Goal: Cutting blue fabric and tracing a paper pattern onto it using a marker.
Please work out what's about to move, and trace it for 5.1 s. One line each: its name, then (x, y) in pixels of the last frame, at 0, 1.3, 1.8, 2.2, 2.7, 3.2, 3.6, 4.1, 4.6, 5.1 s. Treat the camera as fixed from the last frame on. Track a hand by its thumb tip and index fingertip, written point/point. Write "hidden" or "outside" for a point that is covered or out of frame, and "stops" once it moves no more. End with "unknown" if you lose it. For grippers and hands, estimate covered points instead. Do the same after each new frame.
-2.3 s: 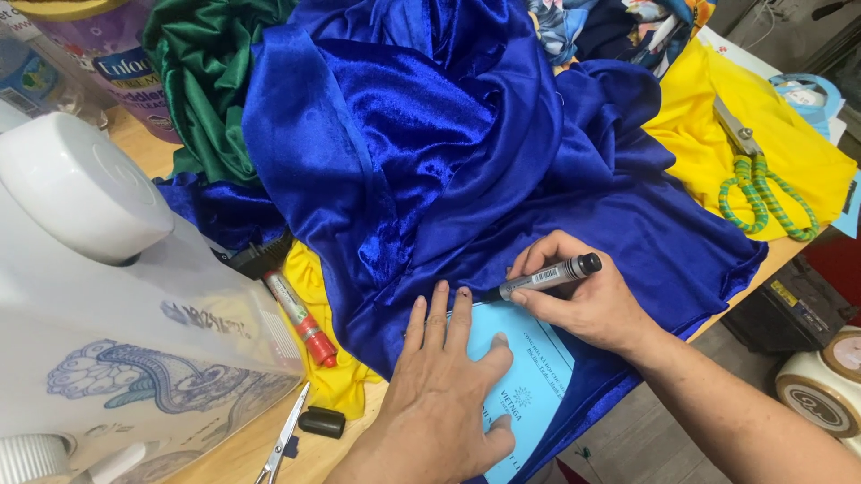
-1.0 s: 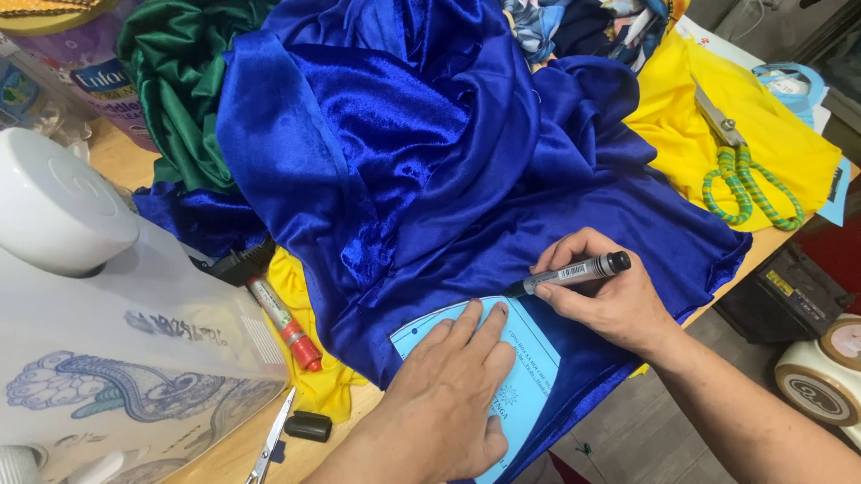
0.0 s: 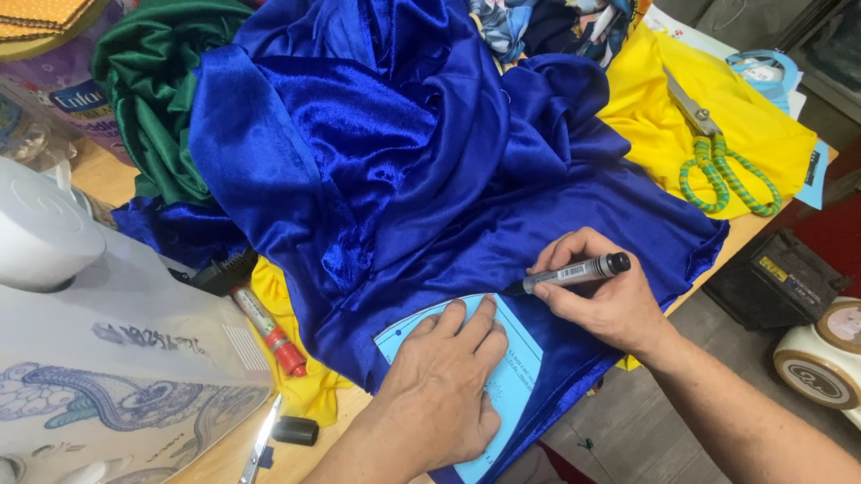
black and silver marker: (568, 274) (601, 326) (623, 346) (613, 371) (596, 394) (614, 352) (619, 331) (598, 414) (572, 444) (580, 426)
left hand: (489, 402)/(499, 330) (507, 385)/(519, 338) (512, 395)/(525, 343) (522, 424)/(526, 344) (525, 432)/(526, 342) (524, 434)/(526, 343) (523, 434)/(526, 343) (489, 455)/(512, 356) (488, 478)/(512, 359) (486, 482)/(511, 358)
right hand: (534, 288)/(556, 274) (562, 336)/(586, 326) (585, 355)/(603, 343) (578, 392)/(596, 370) (565, 417)/(578, 392) (580, 370)/(599, 350) (583, 344)/(608, 331) (564, 428)/(583, 414) (540, 463)/(557, 439) (548, 445)/(566, 422)

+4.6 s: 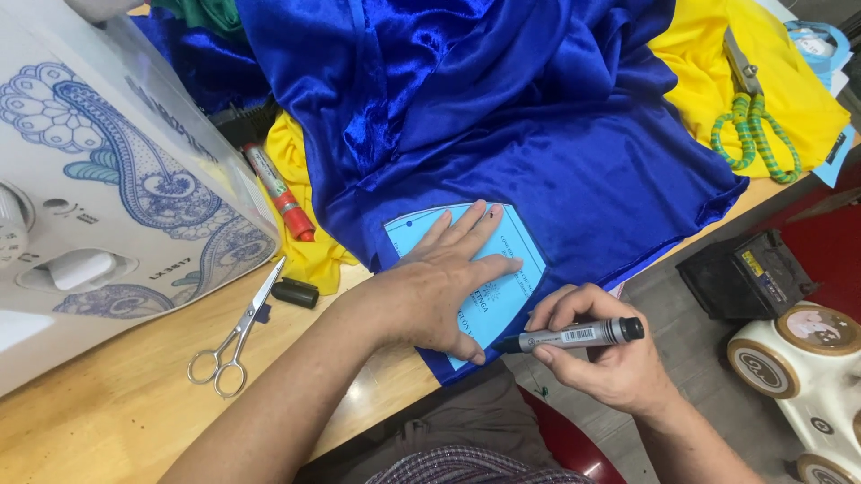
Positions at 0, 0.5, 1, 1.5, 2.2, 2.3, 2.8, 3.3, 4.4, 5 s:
black and silver marker: (569, 337) (580, 324) (607, 296) (563, 345) (533, 363) (533, 362) (543, 355) (574, 334) (526, 368) (510, 366)
left hand: (477, 367)/(519, 267) (474, 370)/(518, 266) (473, 368)/(518, 266) (456, 358)/(520, 266) (456, 362)/(521, 265) (456, 362)/(521, 265) (455, 361)/(521, 265) (454, 361)/(521, 265) (450, 346)/(519, 269) (445, 333)/(518, 271)
right hand: (535, 352)/(556, 332) (545, 338)/(567, 320) (569, 305)/(594, 295) (529, 358)/(550, 342) (501, 381)/(519, 358) (501, 381)/(518, 358) (512, 371)/(531, 350) (542, 346)/(565, 333) (495, 382)/(514, 362) (475, 377)/(499, 361)

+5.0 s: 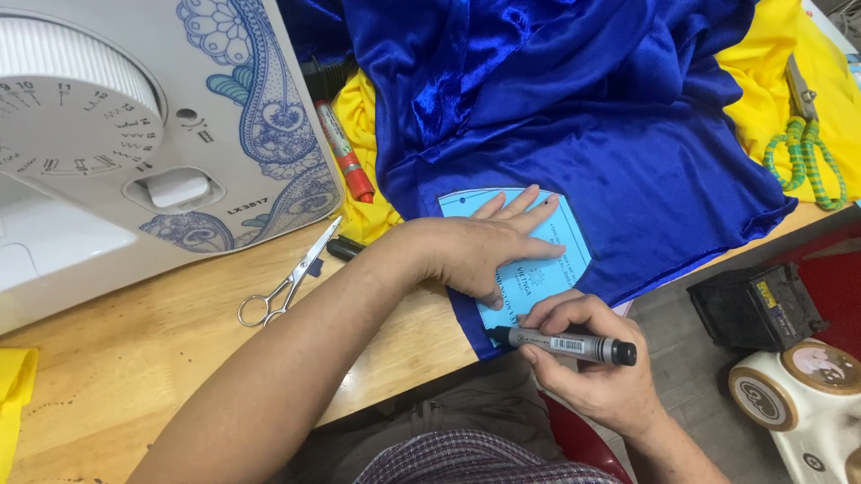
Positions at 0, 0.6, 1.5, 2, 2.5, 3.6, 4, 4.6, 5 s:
black and silver marker: (560, 343) (571, 361) (657, 206) (646, 202) (579, 223) (495, 252) (484, 223) (484, 229) (476, 177)
left hand: (486, 308)/(566, 257) (486, 308)/(567, 256) (487, 306)/(569, 253) (526, 339)/(542, 275) (607, 332)/(556, 264) (570, 317)/(554, 261) (588, 323)/(556, 262) (599, 329)/(557, 258) (598, 322)/(557, 258)
right hand: (522, 350)/(549, 337) (534, 370)/(559, 356) (658, 203)/(673, 206) (644, 202)/(663, 200) (560, 250)/(568, 227) (487, 293)/(480, 266) (473, 262)/(470, 233) (477, 268)/(471, 242) (464, 214)/(461, 187)

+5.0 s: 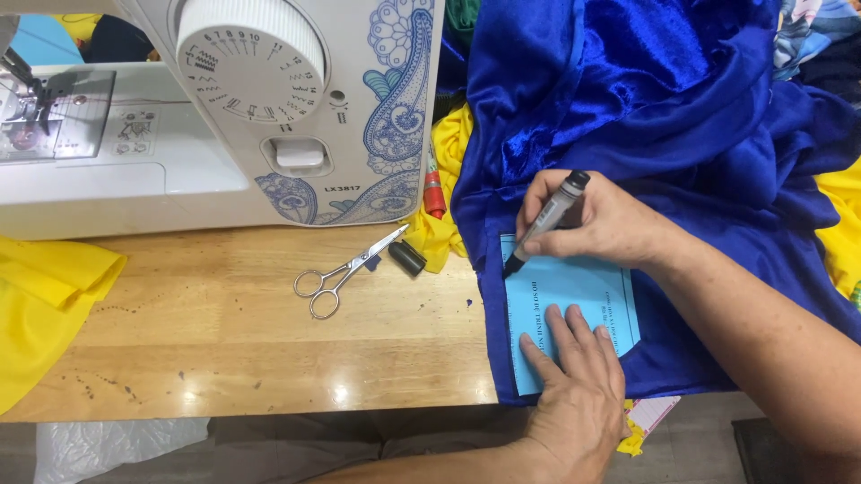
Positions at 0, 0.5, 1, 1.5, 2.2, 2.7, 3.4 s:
black and silver marker: (546, 222) (546, 188) (589, 169) (747, 341) (664, 426) (608, 412) (575, 430)
black marker cap: (406, 258) (406, 258) (406, 258) (430, 286) (473, 337) (503, 381) (528, 416)
left hand: (629, 409)/(602, 328) (613, 385)/(602, 329) (627, 399)/(597, 329) (387, 293)/(423, 249) (482, 352)/(483, 325) (499, 397)/(505, 369) (517, 392)/(491, 435)
right hand: (525, 253)/(529, 227) (523, 214)/(533, 192) (557, 193)/(572, 169) (735, 356)/(747, 330) (652, 441)/(665, 419) (588, 428)/(612, 407) (558, 443)/(570, 396)

